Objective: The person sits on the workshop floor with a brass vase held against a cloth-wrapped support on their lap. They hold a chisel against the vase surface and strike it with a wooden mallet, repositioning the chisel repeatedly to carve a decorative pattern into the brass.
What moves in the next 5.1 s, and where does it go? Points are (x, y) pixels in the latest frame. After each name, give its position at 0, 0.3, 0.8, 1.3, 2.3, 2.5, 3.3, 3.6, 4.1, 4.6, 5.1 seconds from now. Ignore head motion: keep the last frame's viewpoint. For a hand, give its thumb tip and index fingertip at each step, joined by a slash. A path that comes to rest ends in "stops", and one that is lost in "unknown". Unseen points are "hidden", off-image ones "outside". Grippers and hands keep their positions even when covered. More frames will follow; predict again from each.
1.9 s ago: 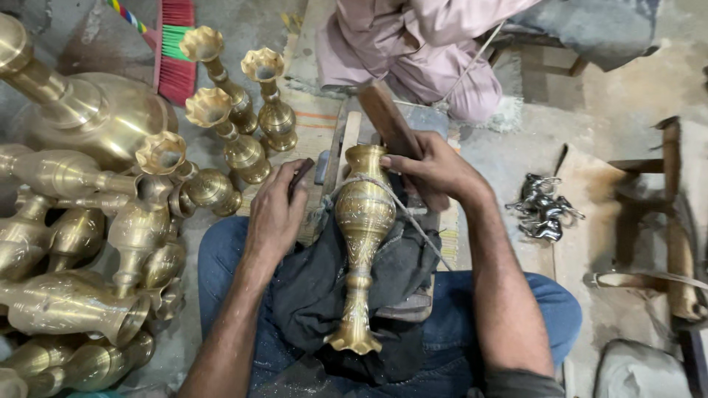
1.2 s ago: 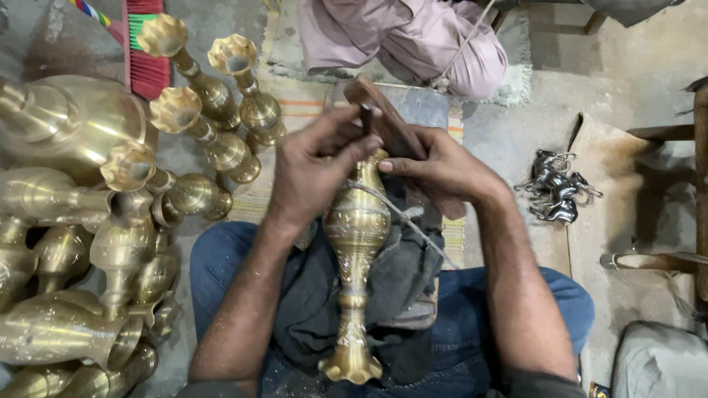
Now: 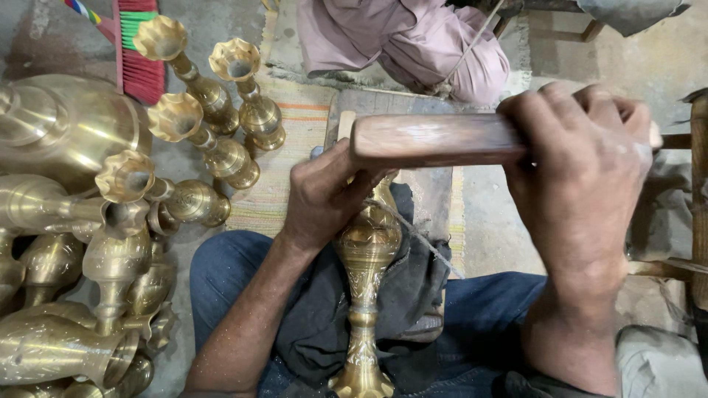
wooden mallet: (481, 139) (483, 119) (475, 133) (478, 124) (470, 124) (491, 93) (492, 100) (467, 120) (467, 120) (471, 118) (481, 106)
dark metal chisel: (385, 156) (386, 157) (386, 155) (386, 154) (385, 152) (387, 146) (389, 143) (389, 146) (389, 146) (387, 146) (392, 138)
left hand: (390, 171)/(382, 152) (393, 170)/(385, 151) (393, 170)/(387, 143) (392, 171)/(386, 138) (393, 168)/(388, 139) (393, 166)/(386, 136) (392, 165)/(388, 131) (394, 164)/(388, 132) (392, 165)/(388, 133) (392, 164)/(388, 127) (392, 164)/(386, 127)
right hand: (518, 136)/(524, 121) (484, 117)/(517, 105) (506, 124)/(518, 115) (507, 120)/(525, 120) (502, 129)/(513, 119) (501, 119)/(523, 113) (509, 120)/(528, 114) (496, 131)/(516, 121) (494, 131)/(510, 116) (495, 122)/(507, 109) (490, 109)/(515, 108)

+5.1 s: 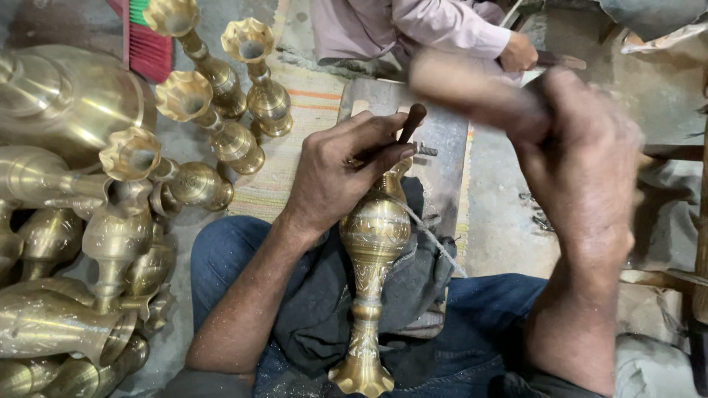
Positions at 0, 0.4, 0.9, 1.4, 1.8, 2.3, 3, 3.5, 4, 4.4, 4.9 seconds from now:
wooden mallet: (503, 102) (570, 71) (482, 115) (496, 104) (492, 99) (540, 79) (498, 98) (476, 115) (518, 90) (495, 96) (465, 117)
dark metal chisel: (408, 129) (407, 129) (405, 137) (408, 131) (409, 131) (408, 130) (407, 132) (404, 137) (407, 136) (405, 138) (399, 143)
right hand: (513, 106)/(540, 106) (515, 109)/(539, 99) (511, 132)/(530, 122) (506, 118)/(528, 117) (504, 119)/(527, 108) (491, 106)/(528, 76) (490, 127)/(502, 124) (508, 118)/(520, 112) (486, 119)/(528, 112) (491, 124)/(515, 100) (500, 128)/(506, 121)

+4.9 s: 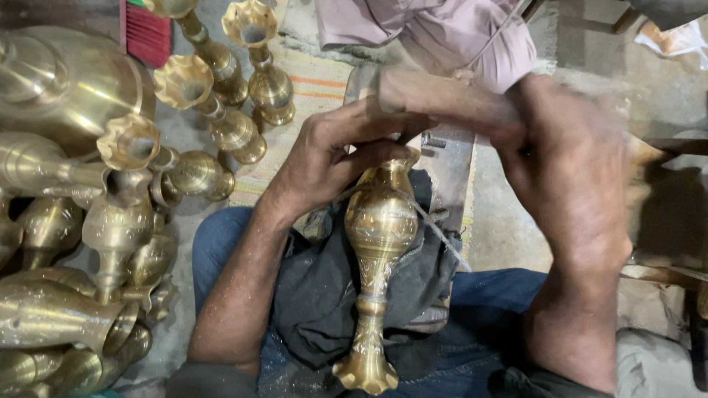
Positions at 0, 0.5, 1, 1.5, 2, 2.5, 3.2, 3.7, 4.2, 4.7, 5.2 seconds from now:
wooden mallet: (478, 108) (396, 124) (426, 118) (510, 102) (524, 110) (537, 94) (503, 111) (512, 117) (521, 119) (523, 89) (523, 90)
dark metal chisel: (408, 135) (286, 56) (419, 137) (433, 140) (431, 140) (432, 136) (432, 133) (431, 134) (428, 137) (431, 131) (432, 130)
left hand: (402, 154)/(417, 122) (313, 83)/(309, 59) (414, 161)/(418, 117) (430, 161)/(434, 127) (428, 164)/(434, 134) (426, 157)/(431, 127) (431, 154)/(428, 121) (428, 156)/(429, 122) (429, 155)/(426, 125) (431, 153)/(429, 122) (430, 154)/(429, 120)
right hand: (515, 120)/(523, 113) (408, 173)/(405, 132) (426, 171)/(433, 172) (530, 127)/(557, 89) (536, 110)/(566, 89) (542, 138)/(581, 96) (515, 134)/(545, 109) (534, 123)/(558, 97) (547, 120)/(568, 106) (536, 123)/(559, 91) (541, 133)/(558, 109)

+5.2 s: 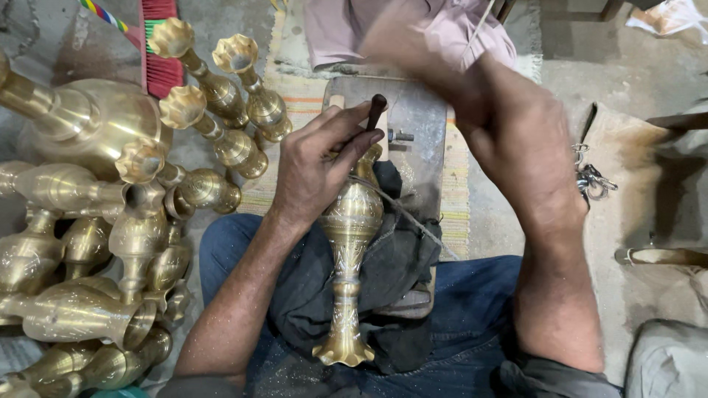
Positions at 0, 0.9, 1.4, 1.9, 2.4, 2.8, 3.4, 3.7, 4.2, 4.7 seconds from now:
wooden mallet: (445, 72) (447, 98) (438, 84) (439, 93) (448, 68) (444, 70) (441, 76) (436, 69) (529, 30) (449, 47)
dark metal chisel: (373, 117) (373, 123) (372, 114) (372, 119) (375, 114) (377, 114) (378, 113) (360, 109) stops
left hand: (375, 139)/(368, 108) (376, 139)/(370, 115) (373, 140)/(368, 108) (374, 139)/(370, 107) (374, 140)/(371, 106) (373, 140)/(372, 108) (375, 139)/(374, 104) (364, 133)/(363, 104) (361, 134)/(356, 98) (363, 135)/(360, 105)
right hand: (470, 109)/(478, 84) (478, 107)/(486, 90) (461, 96)/(479, 80) (470, 103)/(478, 87) (456, 108)/(475, 86) (455, 89)/(464, 81) (464, 97)/(476, 80) (448, 84)/(469, 68) (463, 71)/(470, 79) (446, 98)/(470, 91)

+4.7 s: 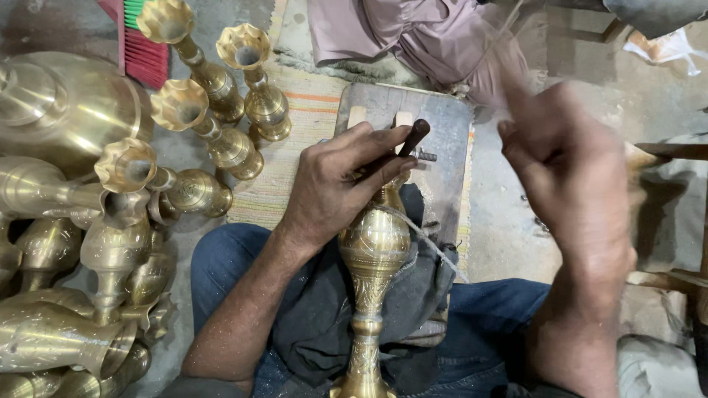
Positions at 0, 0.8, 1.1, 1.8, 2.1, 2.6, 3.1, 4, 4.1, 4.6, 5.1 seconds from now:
wooden mallet: (514, 83) (510, 101) (537, 88) (480, 126) (532, 94) (464, 128) (419, 135) (510, 140) (514, 140) (499, 143) (510, 118)
dark metal chisel: (410, 142) (413, 142) (413, 142) (407, 151) (411, 148) (405, 155) (368, 129) (417, 165) (415, 163) (415, 165) (419, 160)
left hand: (406, 170)/(405, 135) (405, 169)/(409, 131) (406, 171)/(409, 133) (408, 173)/(413, 136) (404, 176)/(410, 136) (395, 180)/(401, 149) (373, 150)/(367, 112) (413, 181)/(410, 154) (414, 179)/(417, 149) stops
right hand: (503, 138)/(531, 134) (499, 131)/(525, 124) (499, 136)/(512, 131) (502, 132)/(522, 127) (487, 133)/(515, 105) (487, 150)/(506, 134) (409, 189)/(404, 179) (534, 139)/(554, 126) (538, 140)/(556, 123) (518, 145)/(542, 126) (511, 147)/(537, 121)

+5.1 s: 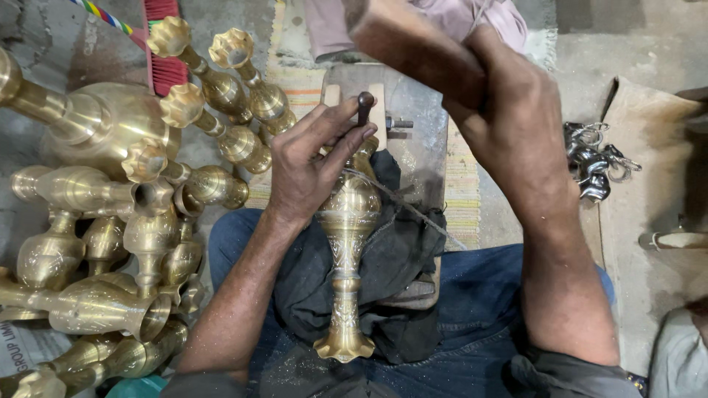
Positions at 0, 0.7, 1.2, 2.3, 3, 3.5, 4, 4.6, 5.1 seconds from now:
wooden mallet: (437, 57) (433, 73) (438, 76) (434, 81) (439, 71) (441, 53) (423, 78) (422, 76) (431, 70)
right hand: (446, 87)/(461, 55) (451, 83)/(471, 56) (473, 81)/(480, 61) (463, 80)/(472, 69) (471, 78)/(481, 57) (448, 87)/(468, 50) (456, 90)/(465, 74) (446, 84)/(459, 69) (463, 67)/(471, 54)

